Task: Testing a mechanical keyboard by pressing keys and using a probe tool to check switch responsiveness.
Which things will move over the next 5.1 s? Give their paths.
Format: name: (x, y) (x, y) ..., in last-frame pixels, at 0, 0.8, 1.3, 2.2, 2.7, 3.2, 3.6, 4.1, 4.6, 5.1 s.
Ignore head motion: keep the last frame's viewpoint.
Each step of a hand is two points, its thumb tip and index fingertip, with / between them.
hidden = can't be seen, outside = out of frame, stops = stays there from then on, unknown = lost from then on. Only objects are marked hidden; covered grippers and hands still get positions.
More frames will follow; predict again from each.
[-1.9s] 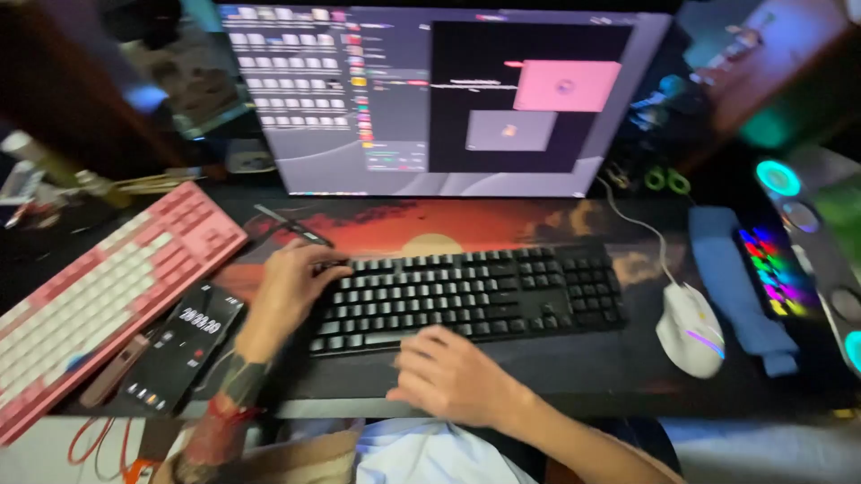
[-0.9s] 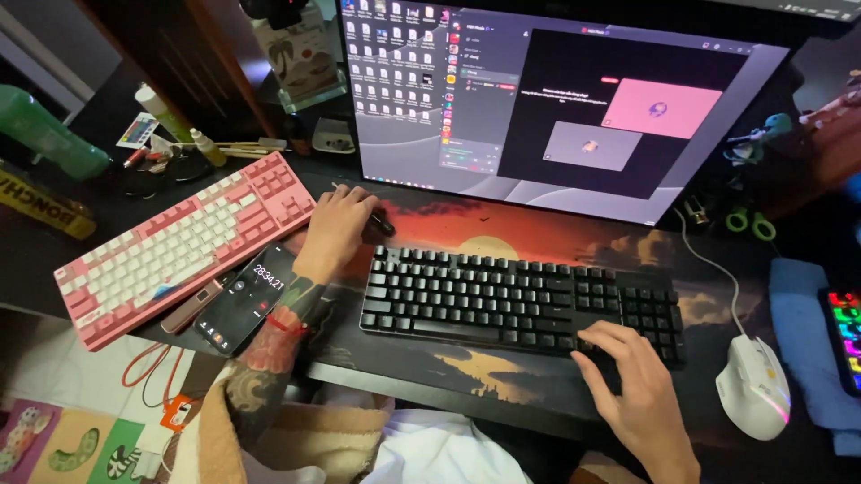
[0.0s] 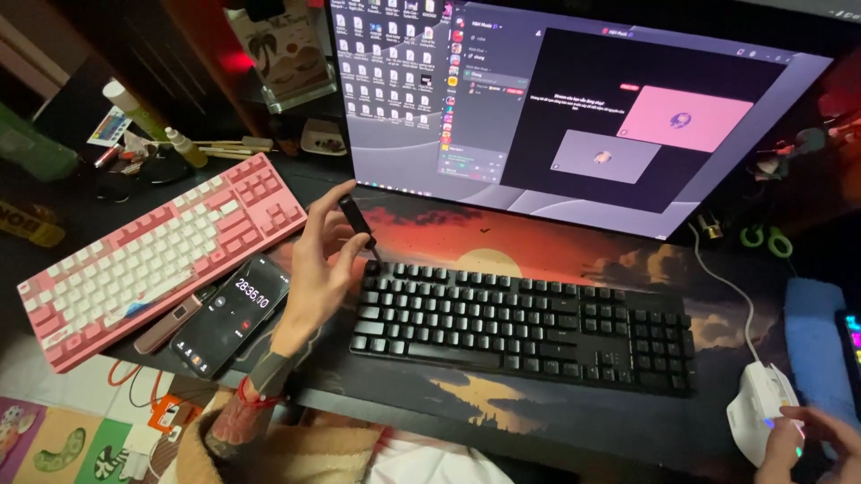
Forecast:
white wired mouse: (764, 417) (765, 396) (759, 391) (750, 389) (753, 392) (757, 394) stops
left hand: (365, 234)/(350, 183) (369, 232)/(355, 187) (371, 231)/(352, 207) (357, 209)/(354, 217) (351, 209)/(356, 209) (351, 211)/(359, 211) (352, 211)/(354, 211) (345, 209)/(354, 207) (337, 206)/(358, 201) (328, 203)/(365, 195)
right hand: (786, 419)/(807, 412) (749, 380)/(783, 370) (749, 378)/(768, 361) (740, 384)/(764, 362) unknown

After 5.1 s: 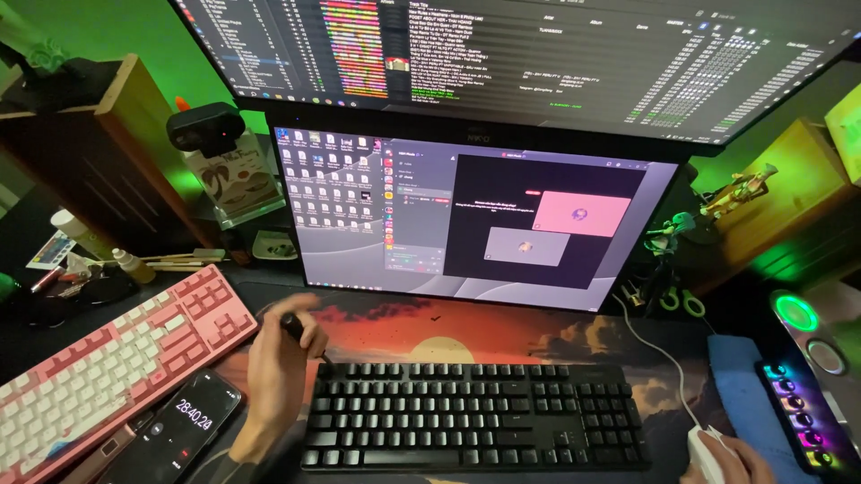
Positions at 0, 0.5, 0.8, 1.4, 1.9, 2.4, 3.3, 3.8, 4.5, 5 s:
black screwdriver-like probe tool: (297, 332) (299, 334) (294, 334) (297, 334) (299, 333) (302, 334) (304, 334) (313, 342) (311, 344) (300, 333)
left hand: (273, 315)/(311, 303) (274, 316)/(317, 316) (290, 319)/(301, 317) (271, 318)/(317, 307) (273, 319)/(318, 316) (284, 318)/(320, 318) (284, 317)/(318, 316) (294, 322)/(317, 324) (294, 322)/(307, 316) (284, 321)/(311, 308)

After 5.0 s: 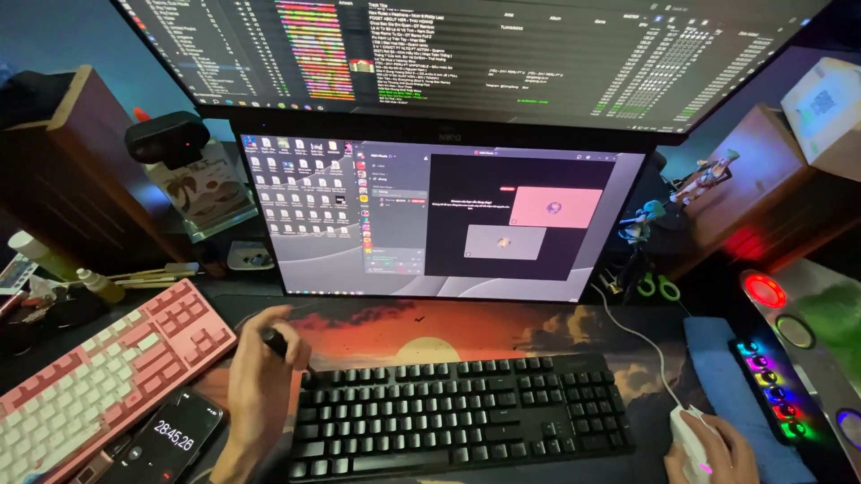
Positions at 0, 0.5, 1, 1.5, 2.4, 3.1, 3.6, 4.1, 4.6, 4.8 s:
black screwdriver-like probe tool: (278, 346) (280, 347) (283, 348) (279, 345) (284, 354) (287, 356) (296, 357) (300, 363) (301, 363) (282, 353)
left hand: (261, 334)/(289, 319) (255, 334)/(291, 323) (260, 336)/(300, 327) (257, 335)/(295, 326) (272, 341)/(290, 336) (272, 338)/(297, 349) (276, 338)/(297, 344) (286, 340)/(297, 345) (286, 341)/(294, 345) (283, 343)/(290, 335)

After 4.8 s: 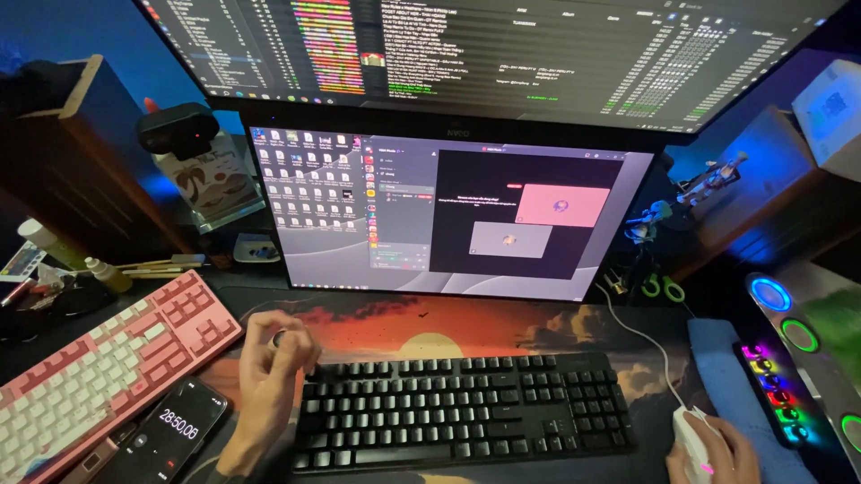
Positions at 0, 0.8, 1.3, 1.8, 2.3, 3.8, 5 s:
left hand: (289, 334)/(296, 327) (280, 331)/(305, 340) (264, 328)/(308, 325) (281, 330)/(291, 327) (281, 329)/(284, 338) (277, 330)/(286, 330) (267, 326)/(287, 323)

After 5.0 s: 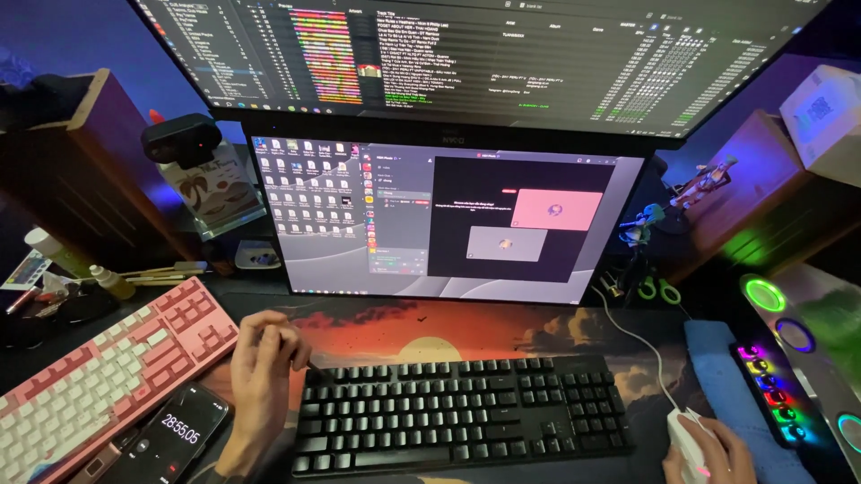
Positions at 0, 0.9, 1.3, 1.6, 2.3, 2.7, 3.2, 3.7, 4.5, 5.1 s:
black screwdriver-like probe tool: (299, 355) (295, 351) (281, 342) (290, 351) (276, 348) (284, 343) stops
right hand: (671, 440)/(679, 416) (664, 437)/(676, 412) (672, 427)/(678, 412) (686, 426)/(685, 415) (672, 434)/(700, 418) (670, 434)/(694, 418) (674, 443)/(698, 416) (670, 440)/(686, 414) (675, 451)/(679, 415) (675, 447)/(676, 414)

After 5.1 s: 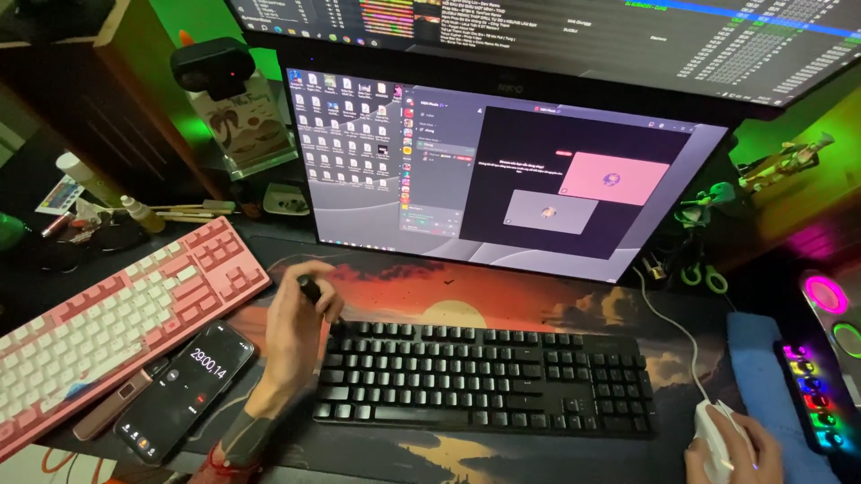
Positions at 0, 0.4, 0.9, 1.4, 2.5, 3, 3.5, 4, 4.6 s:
black screwdriver-like probe tool: (315, 294) (305, 296) (301, 294) (297, 297) (307, 298) (309, 300) (302, 300) (311, 300) (302, 310)
left hand: (296, 281)/(330, 273) (306, 284)/(315, 286) (310, 285)/(309, 286) (308, 287)/(310, 285) (295, 286)/(311, 284) (297, 288)/(317, 284) (300, 290)/(314, 290) (302, 292)/(325, 283) (285, 289)/(332, 280)
right hand: (698, 437)/(705, 405) (695, 422)/(708, 400) (711, 410)/(724, 390) (701, 412)/(729, 397) (696, 431)/(732, 410) (699, 438)/(737, 412) (696, 443)/(726, 409) (700, 440)/(733, 410) (620, 398)/(628, 366)

